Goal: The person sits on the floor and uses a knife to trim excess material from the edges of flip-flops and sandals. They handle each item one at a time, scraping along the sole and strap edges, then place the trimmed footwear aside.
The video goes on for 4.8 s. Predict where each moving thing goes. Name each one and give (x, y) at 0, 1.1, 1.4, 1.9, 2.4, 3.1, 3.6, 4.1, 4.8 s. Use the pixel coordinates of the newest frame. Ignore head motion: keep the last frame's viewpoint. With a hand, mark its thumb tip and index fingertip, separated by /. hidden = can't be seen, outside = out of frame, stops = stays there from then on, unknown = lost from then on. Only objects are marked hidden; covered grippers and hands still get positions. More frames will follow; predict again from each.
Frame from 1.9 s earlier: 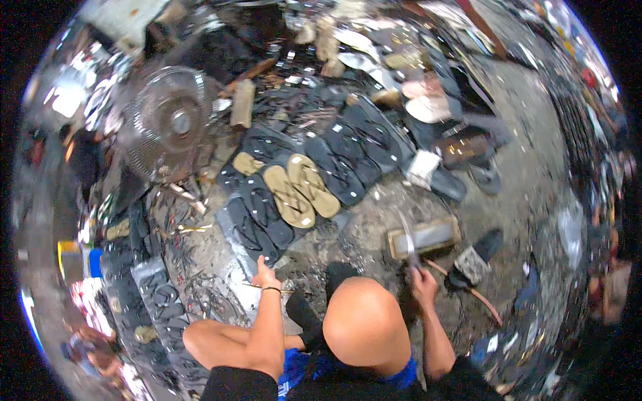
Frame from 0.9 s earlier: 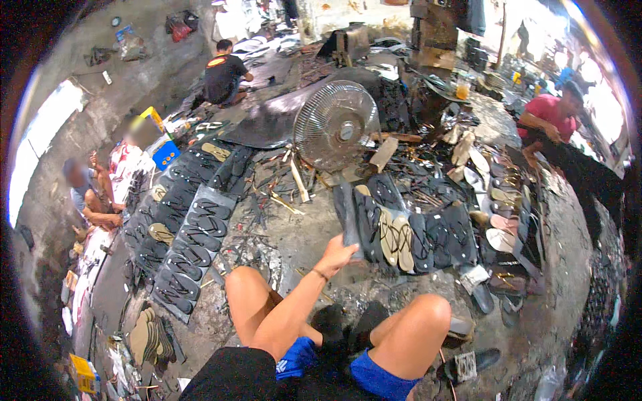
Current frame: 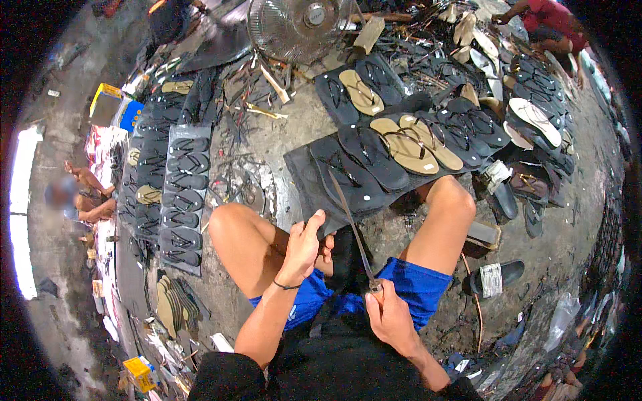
long knife: (356, 236) (315, 193) (429, 202) (360, 219) (345, 207) (341, 201) (296, 145) (306, 187) (330, 278)
rubber sheet with row of flip-flops: (401, 150) (410, 151) (413, 149) (391, 151) (384, 157) (389, 161) (404, 158) stops
black flip-flop: (343, 175) (351, 197) (357, 194) (313, 191) (313, 198) (317, 206) (303, 227) (287, 268) (277, 292)
dark rubber offcut strip: (304, 185) (198, 209) (202, 206) (207, 201) stops
left hand: (320, 212)/(329, 231) (302, 205)/(318, 212) (383, 220)/(380, 209) (315, 199)/(321, 203) (319, 218)/(325, 219) (321, 227)/(333, 225) (308, 277)/(312, 263) (281, 212)/(278, 199) (285, 258)/(293, 243)
right hand: (369, 297)/(377, 285) (313, 233)/(319, 231) (407, 265)/(406, 257) (372, 282)/(381, 271) (366, 260)/(377, 253) (345, 228)/(343, 215) (298, 181)/(303, 187) (395, 231)/(401, 207) (382, 317)/(389, 297)

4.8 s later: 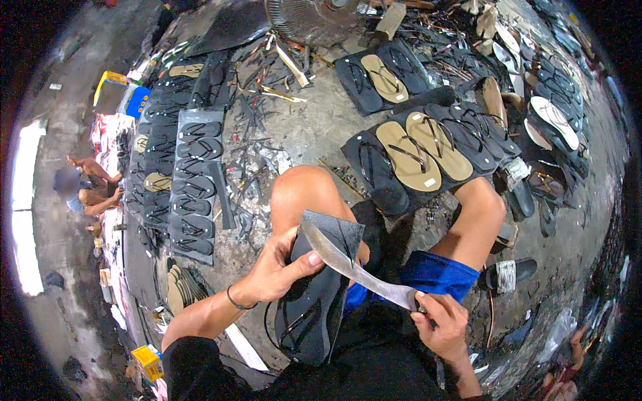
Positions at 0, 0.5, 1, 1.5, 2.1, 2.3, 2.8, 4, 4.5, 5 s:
long knife: (359, 275) (355, 262) (375, 233) (395, 189) (357, 281) (372, 303) (344, 252) (348, 279) (365, 191) (353, 311)
black flip-flop: (313, 296) (337, 286) (326, 296) (348, 210) (328, 252) (325, 251) (328, 257) (317, 295) (301, 280) (329, 332)
left hand: (320, 258)/(326, 240) (345, 271)/(354, 249) (390, 287)/(387, 241) (339, 213)/(364, 199) (334, 264)/(346, 262) (324, 263)/(341, 255) (326, 273)/(335, 267) (280, 230)/(282, 220) (289, 235)/(285, 208) (336, 318)/(329, 297)
right hand: (410, 314)/(419, 295) (430, 308)/(435, 280) (436, 272)/(423, 222) (424, 281)/(439, 252) (396, 337)/(403, 318) (405, 349)/(414, 331) (377, 298)/(380, 280) (389, 321)/(395, 303) (414, 275)/(419, 249) (420, 343)/(423, 323)

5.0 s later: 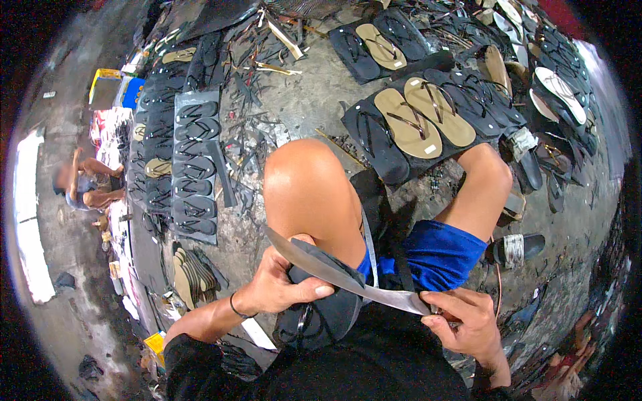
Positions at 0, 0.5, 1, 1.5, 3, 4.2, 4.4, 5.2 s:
long knife: (351, 284) (297, 252) (463, 256) (381, 263) (293, 141) (280, 157) (395, 90) (439, 186)
black flip-flop: (321, 306) (334, 311) (312, 159) (310, 202) (303, 219) (334, 262) (291, 175) (271, 86)
black flip-flop: (378, 144) (378, 144) (378, 144) (378, 144) (378, 144) (378, 144) (378, 144) (363, 111)
left hand: (331, 290)/(323, 268) (385, 320)/(386, 280) (361, 224)/(357, 199) (335, 247)/(346, 235) (310, 267)/(326, 262) (303, 210)/(310, 198) (191, 107)/(218, 117) (376, 120)/(380, 125)
right hand: (423, 320)/(426, 297) (384, 287)/(380, 247) (460, 269)/(461, 250) (418, 313)/(426, 299) (324, 178)/(330, 155) (357, 205)/(357, 179) (425, 172)/(419, 155) (418, 257)/(432, 247)

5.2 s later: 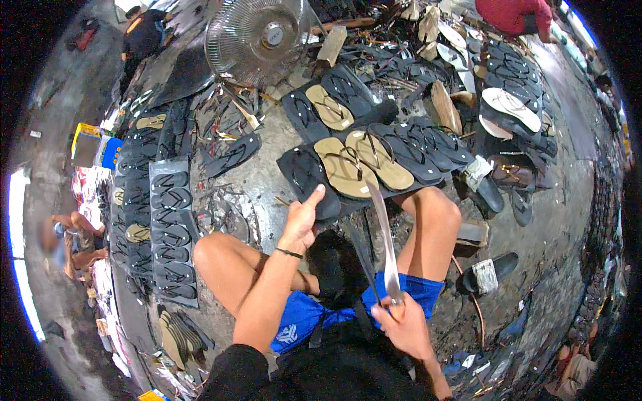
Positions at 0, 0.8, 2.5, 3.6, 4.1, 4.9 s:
long knife: (387, 241) (339, 216) (345, 275) (254, 253) (267, 196) (308, 319)
rubber sheet with row of flip-flops: (376, 162) (378, 169) (398, 163) stops
black flip-flop: (309, 182) (312, 198) (263, 265) (261, 276) (281, 306) (262, 315)
left hand: (322, 188)/(328, 191) (320, 204)/(327, 209) (277, 294)/(293, 289) (261, 290)/(284, 290) (244, 283)/(247, 256) (210, 269)/(225, 260)
right hand: (375, 307)/(389, 296) (349, 253)/(361, 248) (368, 311)/(365, 292) (305, 281)/(297, 262) (297, 279)/(300, 248) (357, 350)/(354, 334)

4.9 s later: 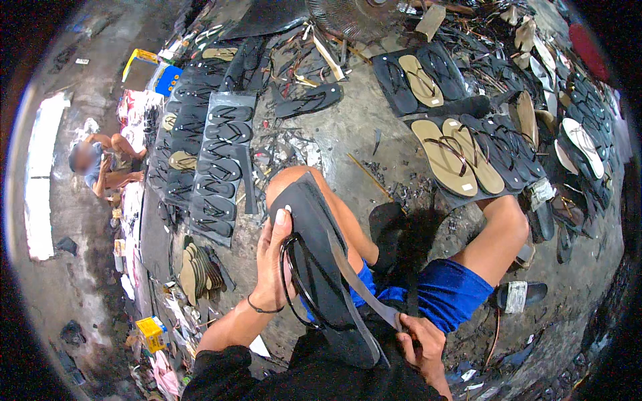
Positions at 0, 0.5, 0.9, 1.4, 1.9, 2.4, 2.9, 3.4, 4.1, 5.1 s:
long knife: (361, 289) (328, 199) (392, 214) (365, 311) (327, 271) (391, 189) (386, 280) (407, 179) (338, 288) (368, 275)
black flip-flop: (323, 276) (330, 271) (290, 246) (337, 326) (352, 330) (333, 234) (338, 239) (361, 282) (337, 293) (342, 305)
left hand: (281, 213)/(295, 206) (304, 224)/(306, 207) (301, 225)/(294, 189) (346, 323)/(343, 298) (375, 332)/(377, 300) (333, 257)/(368, 250) (343, 256)/(353, 246) (364, 316)/(364, 287) (315, 219)/(321, 205) (362, 291)/(368, 267)
right hand: (399, 333)/(404, 316) (393, 264)/(393, 244) (431, 281)/(440, 261) (433, 347)/(437, 328) (406, 311)/(400, 277) (418, 300)/(415, 264) (413, 327)/(422, 315) (391, 239)/(398, 230) (392, 329)/(399, 310) (434, 328)/(442, 304)

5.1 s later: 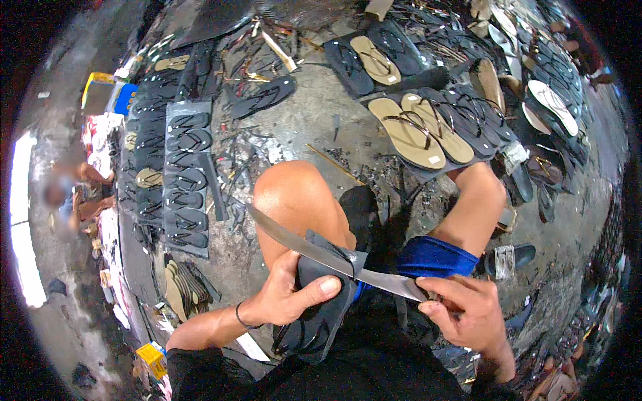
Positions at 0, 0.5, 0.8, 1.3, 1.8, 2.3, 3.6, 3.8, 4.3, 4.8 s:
long knife: (341, 266) (302, 235) (324, 179) (388, 238) (377, 285) (330, 248) (412, 163) (411, 174) (380, 131) hidden
black flip-flop: (319, 301) (320, 296) (300, 228) (316, 219) (302, 214) (307, 232) (299, 88) stops
tan flip-flop: (406, 134) (406, 134) (406, 134) (406, 134) (406, 134) (406, 134) (381, 113) (380, 121) (377, 129) (378, 135)
left hand: (336, 284)/(339, 258) (378, 284)/(370, 245) (381, 333)/(407, 289) (346, 240)/(358, 233) (312, 234)/(334, 230) (318, 262)/(335, 255) (379, 135)/(378, 136) (376, 144)/(379, 145) (374, 156)/(377, 155) (375, 163)/(379, 161)
right hand: (421, 310)/(425, 285) (408, 267)/(386, 236) (400, 271)/(403, 229) (405, 282)/(410, 265) (406, 325)/(415, 310) (366, 293)/(372, 276) (410, 210)/(418, 210) (405, 200)/(414, 202) (393, 184)/(402, 186) (364, 160)/(371, 163)

